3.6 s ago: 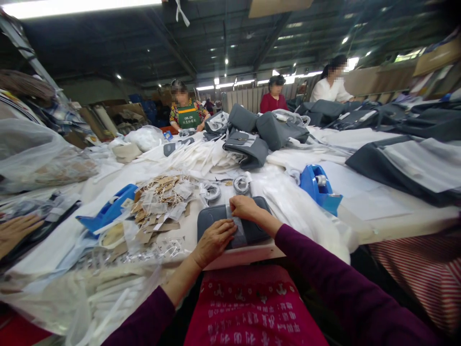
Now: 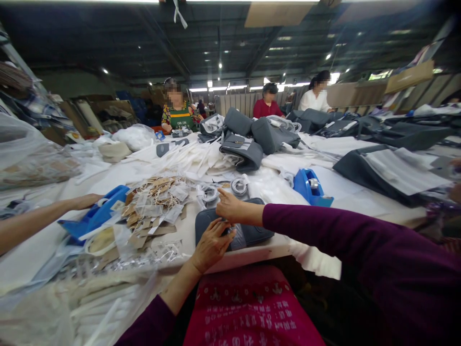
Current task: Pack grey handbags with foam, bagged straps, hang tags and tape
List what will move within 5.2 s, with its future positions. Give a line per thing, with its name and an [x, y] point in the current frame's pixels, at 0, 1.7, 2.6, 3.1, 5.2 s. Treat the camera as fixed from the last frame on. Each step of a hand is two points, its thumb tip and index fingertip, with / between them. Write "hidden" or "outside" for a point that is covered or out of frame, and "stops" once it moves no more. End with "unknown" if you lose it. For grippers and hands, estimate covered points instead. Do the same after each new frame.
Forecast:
grey handbag with wrapped straps: [235, 224] [228, 237] [233, 227] [255, 214] [260, 205]
left hand: [230, 238]/[238, 233] [203, 223]/[195, 217] [245, 184]/[255, 178] [266, 200]/[261, 205] [261, 204]/[261, 205]

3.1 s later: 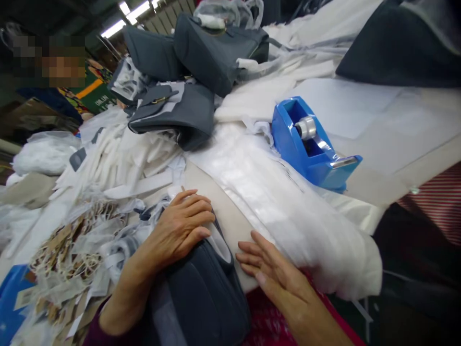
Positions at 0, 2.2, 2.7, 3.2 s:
grey handbag with wrapped straps: [193, 284] [190, 274] [187, 278] [185, 283]
left hand: [213, 232]/[216, 226] [195, 266]/[199, 260] [185, 270]/[192, 269] [180, 273]/[188, 275]

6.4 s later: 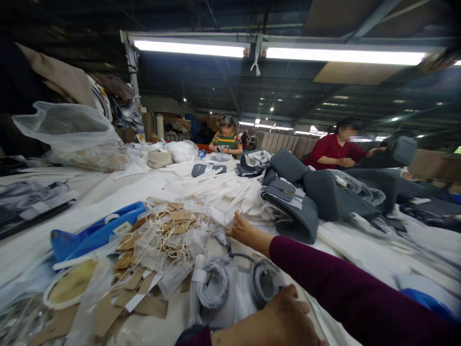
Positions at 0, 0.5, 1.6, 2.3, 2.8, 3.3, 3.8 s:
grey handbag with wrapped straps: [234, 332] outside outside outside outside outside outside
left hand: outside outside [339, 328]/outside [341, 332]/outside [337, 328]/outside [337, 329]/outside [344, 341]/[343, 345]
right hand: [233, 234]/[229, 238] [258, 224]/[253, 225] outside/[322, 343] outside outside [316, 336]/[311, 331] outside

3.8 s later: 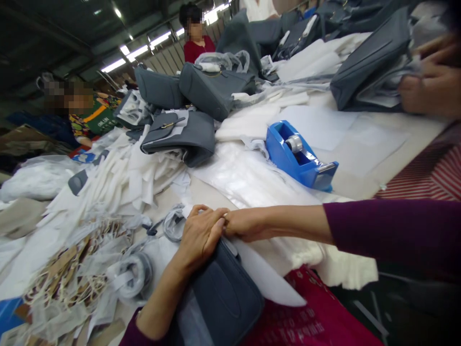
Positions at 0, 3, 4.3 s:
grey handbag with wrapped straps: [212, 288] outside outside
left hand: [223, 219]/[232, 217] [35, 232]/[62, 202] unknown
right hand: [230, 241]/[216, 241] outside outside

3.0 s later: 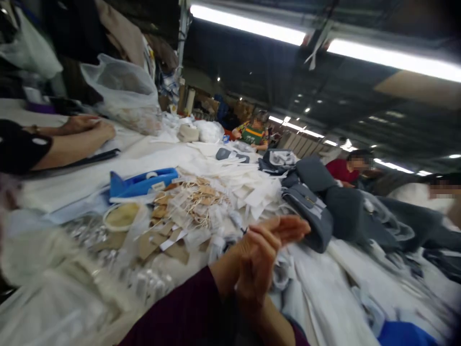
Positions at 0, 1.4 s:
grey handbag with wrapped straps: [277, 322] [204, 300]
right hand: [250, 257]/[248, 236] [206, 276]/[200, 288]

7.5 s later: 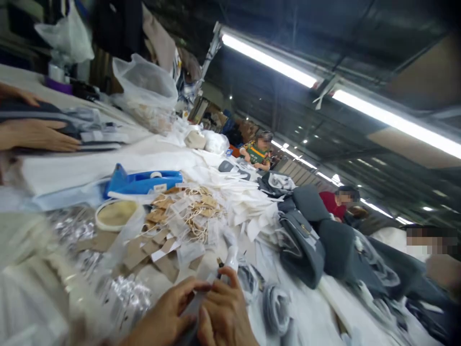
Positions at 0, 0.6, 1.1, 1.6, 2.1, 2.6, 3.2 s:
grey handbag with wrapped straps: [234, 332] outside outside outside outside outside outside
white foam strip: [189, 317] outside outside [187, 336] [189, 329] [195, 318] [193, 310]
left hand: [205, 316]/[215, 289] [149, 341]/[186, 319] outside outside outside outside outside/[190, 336]
right hand: [204, 308]/[200, 323] [196, 308]/[201, 333] [197, 315]/[194, 330] [204, 315]/[201, 330] [206, 312]/[204, 329] [199, 320]/[195, 330] [194, 310]/[202, 330]

